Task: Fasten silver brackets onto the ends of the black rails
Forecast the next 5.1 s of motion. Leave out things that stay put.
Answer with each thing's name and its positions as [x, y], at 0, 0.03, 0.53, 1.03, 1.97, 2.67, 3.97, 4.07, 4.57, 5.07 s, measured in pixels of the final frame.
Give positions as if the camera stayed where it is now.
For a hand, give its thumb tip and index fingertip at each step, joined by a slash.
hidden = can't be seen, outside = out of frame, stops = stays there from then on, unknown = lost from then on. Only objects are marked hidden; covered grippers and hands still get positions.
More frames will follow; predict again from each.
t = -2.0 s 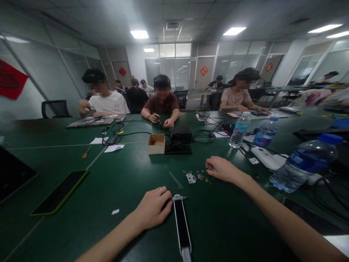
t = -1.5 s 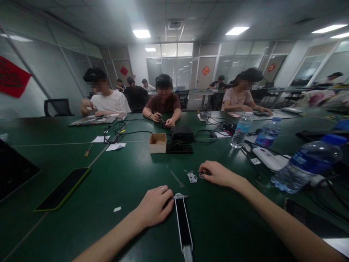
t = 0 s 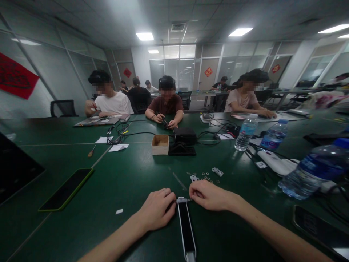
right hand: [193, 197]/[193, 200] [193, 197]/[193, 200] [193, 199]/[190, 201] [190, 204]/[187, 201] [210, 173]/[208, 174] [213, 179]/[215, 180] [217, 180]/[215, 181] [217, 180]/[216, 182] [195, 199]/[190, 201] [193, 204]/[189, 202]

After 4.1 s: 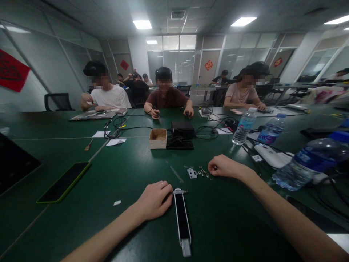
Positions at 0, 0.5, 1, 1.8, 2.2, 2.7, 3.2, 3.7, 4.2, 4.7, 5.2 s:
right hand: [213, 172]/[212, 174] [190, 191]/[186, 193] [189, 195]/[185, 194] [193, 182]/[188, 176] [209, 168]/[207, 169] [206, 171]/[205, 172] [209, 174]/[208, 176] [208, 176]/[204, 169] [210, 175]/[212, 176] [208, 175]/[211, 176] [209, 176]/[207, 172]

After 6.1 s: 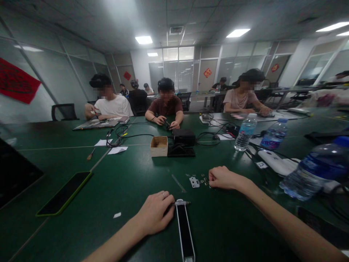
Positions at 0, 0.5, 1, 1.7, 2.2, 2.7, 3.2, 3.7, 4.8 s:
right hand: [212, 183]/[212, 184] [213, 186]/[212, 185] [212, 180]/[211, 179] [211, 182]/[211, 181] [209, 183]/[210, 182] [214, 182]/[211, 181] [213, 181]/[212, 182] [193, 202]/[190, 203] [189, 207]/[185, 201]

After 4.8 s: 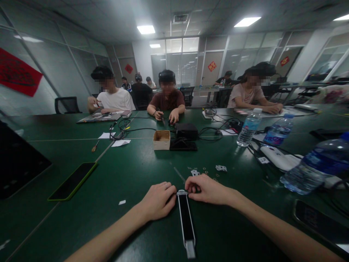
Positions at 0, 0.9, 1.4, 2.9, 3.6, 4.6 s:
right hand: [190, 197]/[186, 192] [190, 197]/[190, 194] [190, 197]/[189, 195] [210, 168]/[208, 169] [211, 176]/[213, 178] [217, 176]/[216, 178]

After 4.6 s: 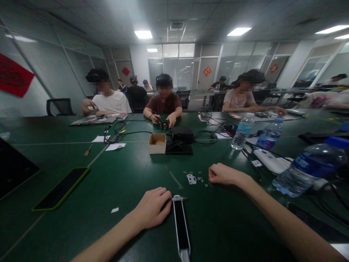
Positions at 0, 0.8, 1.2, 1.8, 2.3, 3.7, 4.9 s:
black rail with silver edges and cross bolt: [181, 225] [181, 225] [181, 225] [182, 225] [181, 225] [182, 222] [188, 219]
right hand: [212, 181]/[212, 182] [216, 180]/[212, 180] [214, 183]/[215, 183] [190, 201]/[188, 197] [186, 205]/[184, 197] [185, 203]/[185, 201] [203, 184]/[204, 183]

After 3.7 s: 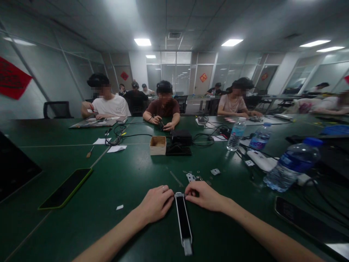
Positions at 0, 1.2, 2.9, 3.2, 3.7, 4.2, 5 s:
black rail with silver edges and cross bolt: [183, 218] [189, 216] [189, 216] [188, 227] [190, 222] [188, 219] [187, 224]
left hand: [172, 199]/[172, 201] [175, 203]/[178, 204] [179, 194]/[179, 193] [179, 197]/[179, 197] [181, 201]/[182, 201] [182, 202]/[182, 201] [179, 202]/[179, 203]
right hand: [186, 200]/[186, 198] [202, 183]/[203, 182] [216, 208]/[211, 209] [209, 200]/[207, 200] [200, 201]/[199, 203] [196, 202]/[195, 201] [214, 183]/[208, 182]

